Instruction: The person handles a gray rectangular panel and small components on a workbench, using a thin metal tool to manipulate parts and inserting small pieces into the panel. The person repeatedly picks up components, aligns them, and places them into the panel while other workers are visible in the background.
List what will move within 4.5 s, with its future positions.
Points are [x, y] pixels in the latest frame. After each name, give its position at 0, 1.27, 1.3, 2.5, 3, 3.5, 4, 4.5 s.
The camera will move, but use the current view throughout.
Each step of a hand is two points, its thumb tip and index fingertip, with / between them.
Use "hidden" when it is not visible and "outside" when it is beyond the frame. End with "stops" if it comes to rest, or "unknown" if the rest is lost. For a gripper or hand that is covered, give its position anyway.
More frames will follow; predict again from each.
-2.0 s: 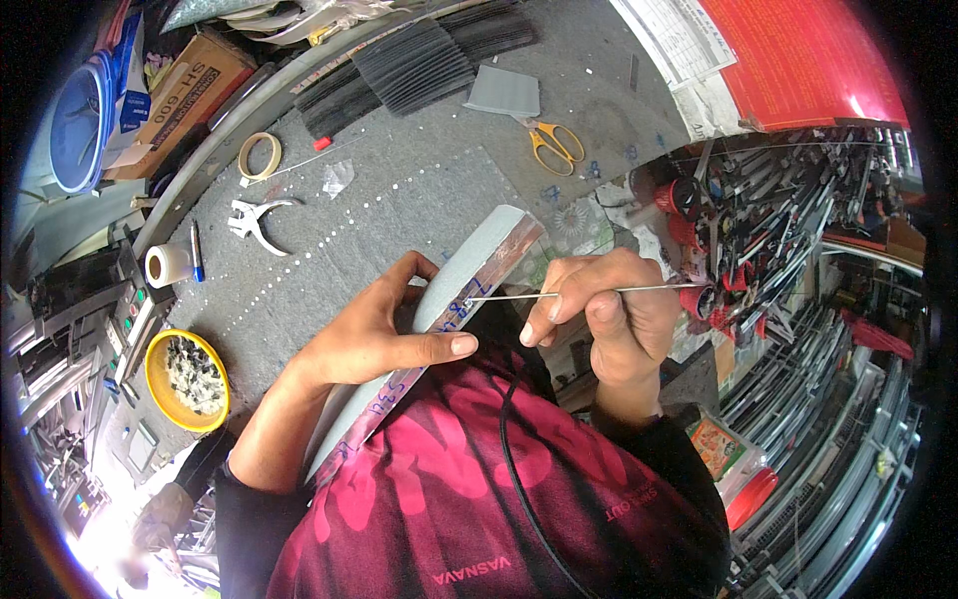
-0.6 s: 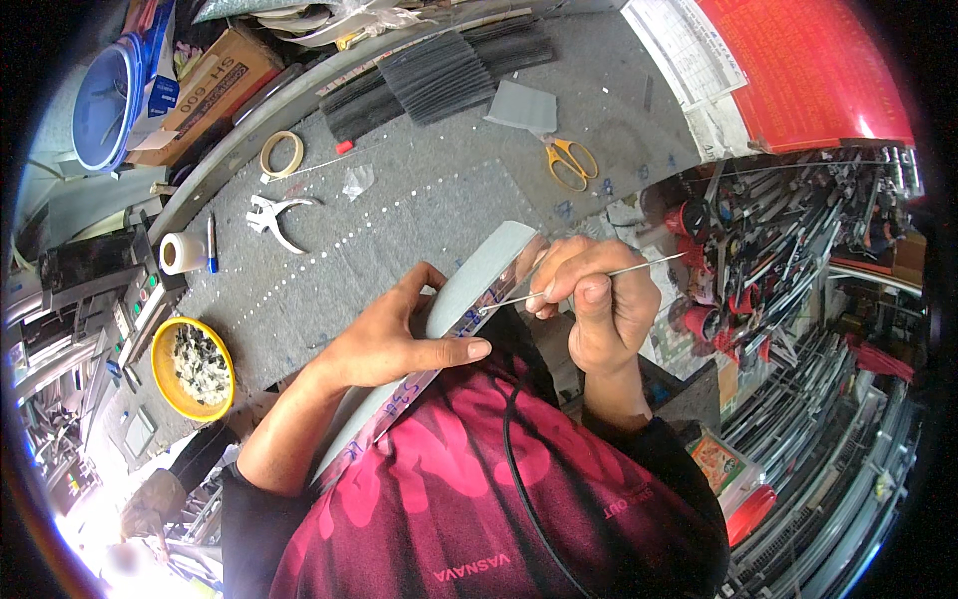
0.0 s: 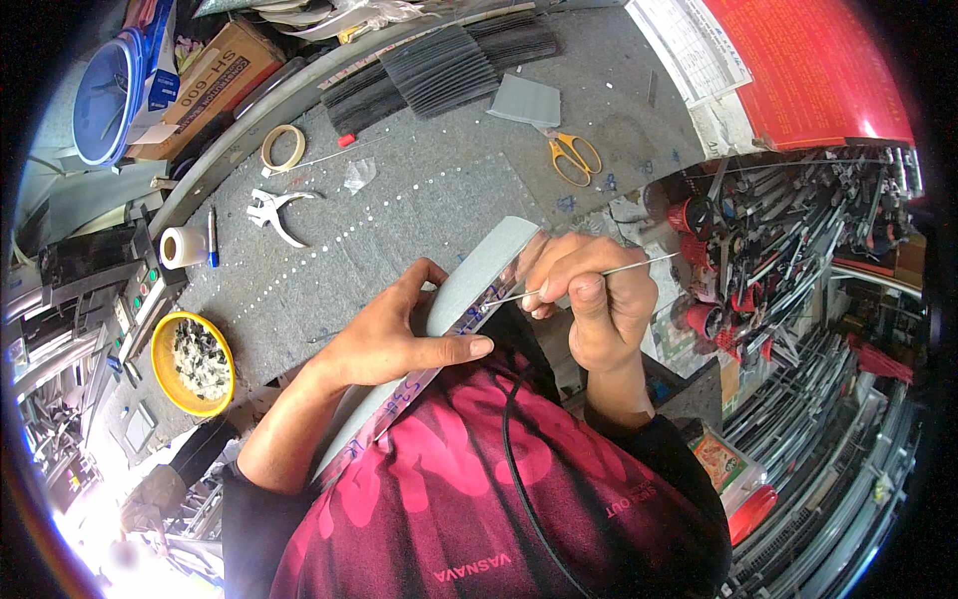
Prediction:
long gray pleated panel: [431, 335] [429, 325] [428, 323] [404, 262] [388, 249] [383, 250] [384, 256] [392, 253]
thin dark cord: [778, 168] [799, 169] [799, 169] hidden hidden hidden hidden hidden
left hand: [486, 349]/[448, 294] [478, 338]/[437, 285] [477, 336]/[434, 282] [480, 259]/[460, 202] [467, 250]/[443, 189] [467, 248]/[443, 190] [476, 250]/[451, 186] [441, 305]/[455, 299]
right hand: [582, 279]/[545, 293] [489, 341]/[485, 313] [485, 328]/[479, 302] [502, 256]/[500, 260] [504, 235]/[508, 246] [739, 161]/[744, 165] [737, 223]/[738, 221] [503, 259]/[497, 260]

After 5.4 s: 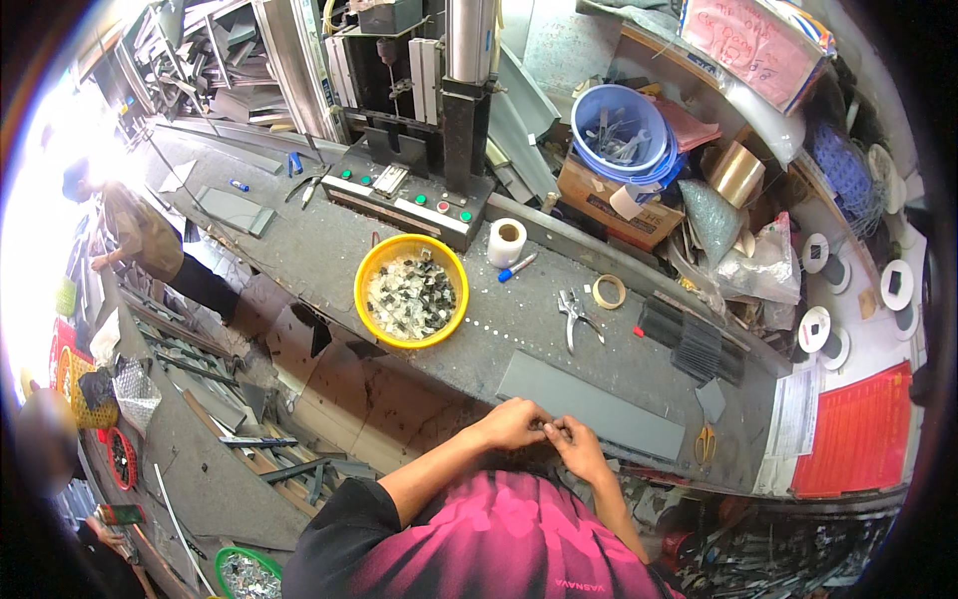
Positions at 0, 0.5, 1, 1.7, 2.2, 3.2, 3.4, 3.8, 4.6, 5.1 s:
long thin metal needle: hidden hidden hidden hidden hidden [589, 404] [593, 400] [587, 402] [583, 401] [568, 404]
small clear plastic clip: hidden hidden hidden hidden [448, 292] [539, 386] [542, 389] [543, 389] [544, 382] [534, 372]
left hand: [546, 435]/[544, 426] [545, 450]/[541, 442] [446, 315]/[439, 307] [391, 270]/[378, 272] [446, 291]/[447, 289] [523, 384]/[534, 378] [528, 387]/[539, 380] [529, 386]/[538, 385] [529, 379]/[540, 375] [515, 370]/[531, 365]
right hand: [546, 428]/[553, 428] [542, 445]/[546, 445] [566, 437]/[569, 442] [569, 439]/[571, 443] [584, 429]/[588, 433] [601, 409]/[603, 405] [592, 408]/[600, 400] [585, 411]/[595, 401] [580, 407]/[589, 400] [567, 409]/[576, 401]

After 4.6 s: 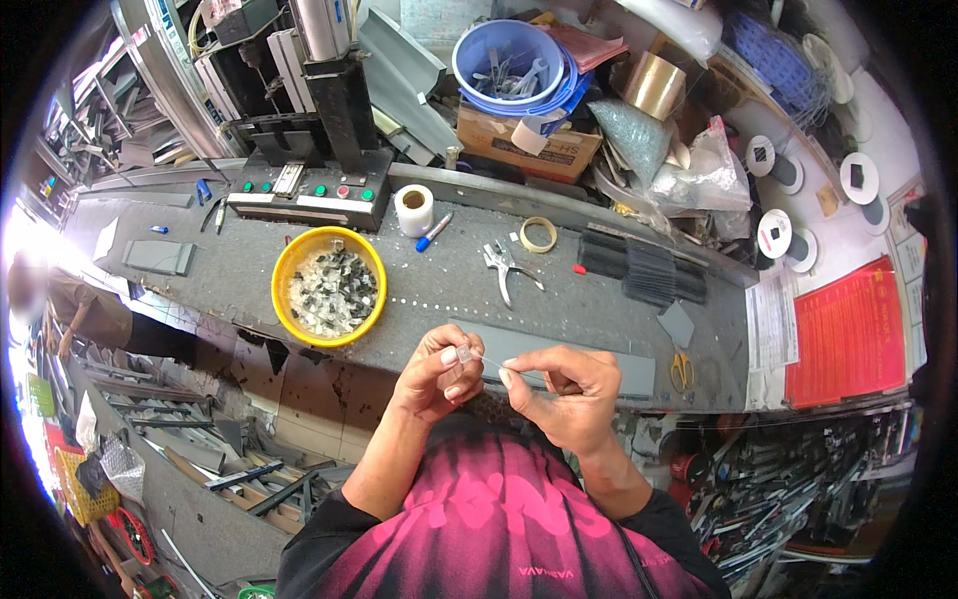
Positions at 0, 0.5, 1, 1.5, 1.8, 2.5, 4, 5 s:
small clear plastic clip: [464, 353] [449, 345] [450, 344] [454, 339] [471, 337] [448, 353] [458, 410] hidden
left hand: [447, 354]/[458, 346] [428, 348]/[444, 338] [434, 346]/[443, 337] [438, 340]/[447, 331] [452, 337]/[463, 330] [452, 366]/[444, 355] [455, 422]/[450, 423] [557, 408]/[586, 349]
right hand: [503, 375]/[511, 365] [492, 380]/[499, 369] [490, 373]/[498, 365] [492, 361]/[500, 349] [490, 353]/[497, 344] [452, 349]/[452, 356] [463, 405]/[469, 399] [653, 387]/[654, 391]

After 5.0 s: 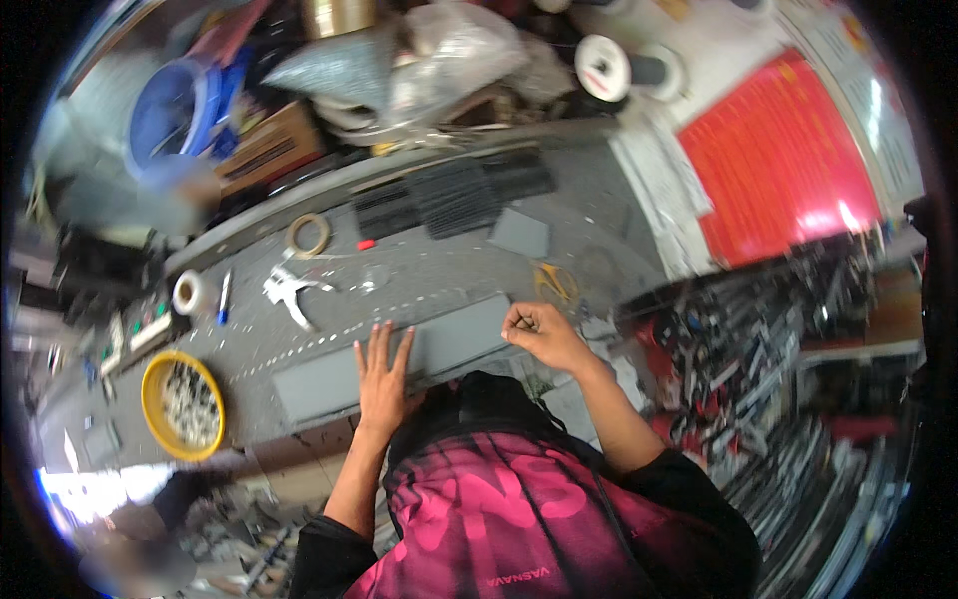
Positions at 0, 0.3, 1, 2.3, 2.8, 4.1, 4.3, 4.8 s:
long thin metal needle: hidden hidden hidden hidden [474, 398] [455, 205] [452, 161] hidden
left hand: [422, 397]/[411, 329] [407, 382]/[406, 326] [456, 385]/[453, 379] [458, 375]/[452, 372] [475, 429]/[476, 424] [454, 371]/[447, 366] stops
right hand: [505, 338]/[510, 340] [534, 382]/[538, 381] [469, 369]/[472, 360] [464, 370]/[467, 364] [484, 391]/[495, 392] [425, 190]/[435, 196] [467, 139]/[465, 144] [489, 285]/[493, 282]

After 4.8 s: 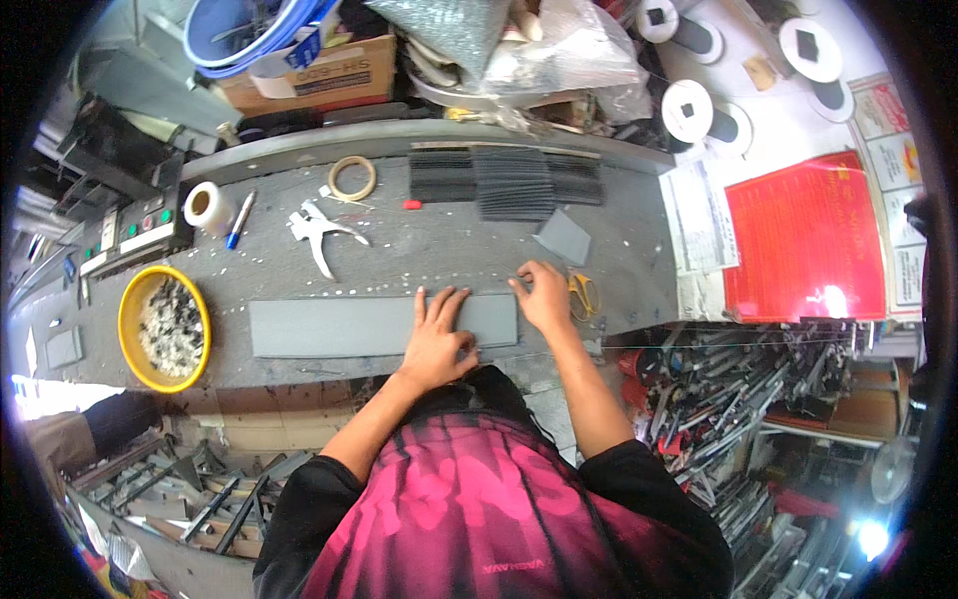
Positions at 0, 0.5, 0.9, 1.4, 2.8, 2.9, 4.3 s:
long thin metal needle: hidden hidden hidden [487, 300] [466, 333] [465, 334] [459, 338]
small clear plastic clip: hidden hidden hidden [181, 311] [430, 333] stops
left hand: [474, 358]/[467, 348] [350, 315]/[340, 299] [169, 324]/[158, 319] [182, 313]/[177, 312] [426, 344]/[426, 326] stops
right hand: [521, 280]/[525, 278] [553, 251]/[550, 255] [474, 292]/[469, 285] [473, 301]/[470, 289] [446, 334]/[448, 328] [446, 334]/[448, 329] [440, 336]/[439, 333]

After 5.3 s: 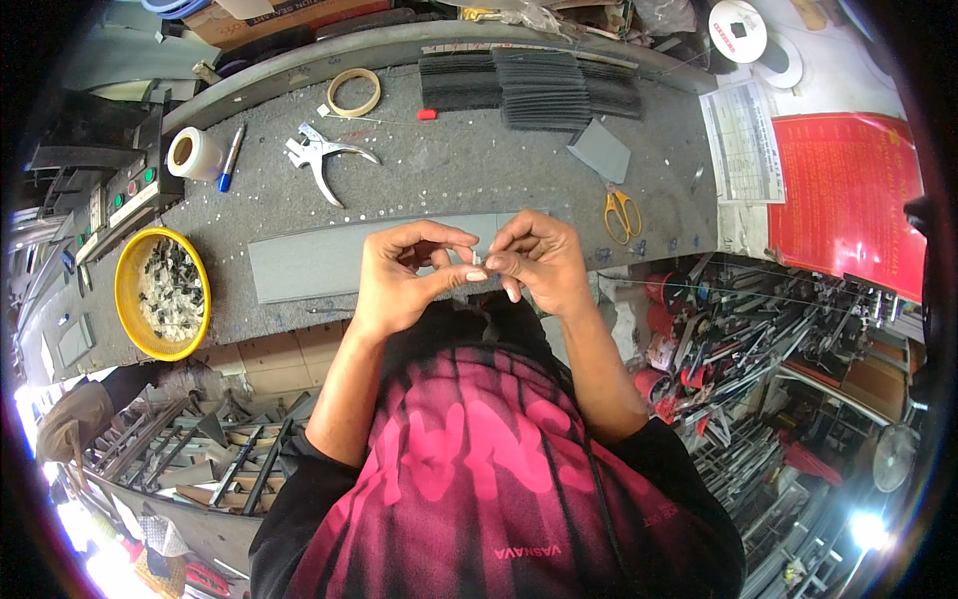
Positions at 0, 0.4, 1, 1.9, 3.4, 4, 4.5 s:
long thin metal needle: [491, 265] [476, 251] hidden hidden hidden hidden hidden
thin dark cord: [666, 285] [663, 283] [671, 280] [666, 279] [679, 285] [729, 292] [732, 280]
small clear plastic clip: [476, 256] [463, 250] [457, 251] [455, 250] [465, 229] hidden hidden
left hand: [474, 278]/[467, 247] [451, 265]/[451, 244] [438, 256]/[452, 247] [441, 252]/[450, 244] [458, 239]/[460, 230] [520, 214]/[519, 215] [532, 221]/[526, 222]
right hand: [487, 258]/[496, 249] [479, 251]/[489, 253] [472, 248]/[481, 250] [469, 249]/[482, 247] [475, 242]/[485, 225] [561, 198]/[564, 197] [571, 183]/[577, 187]

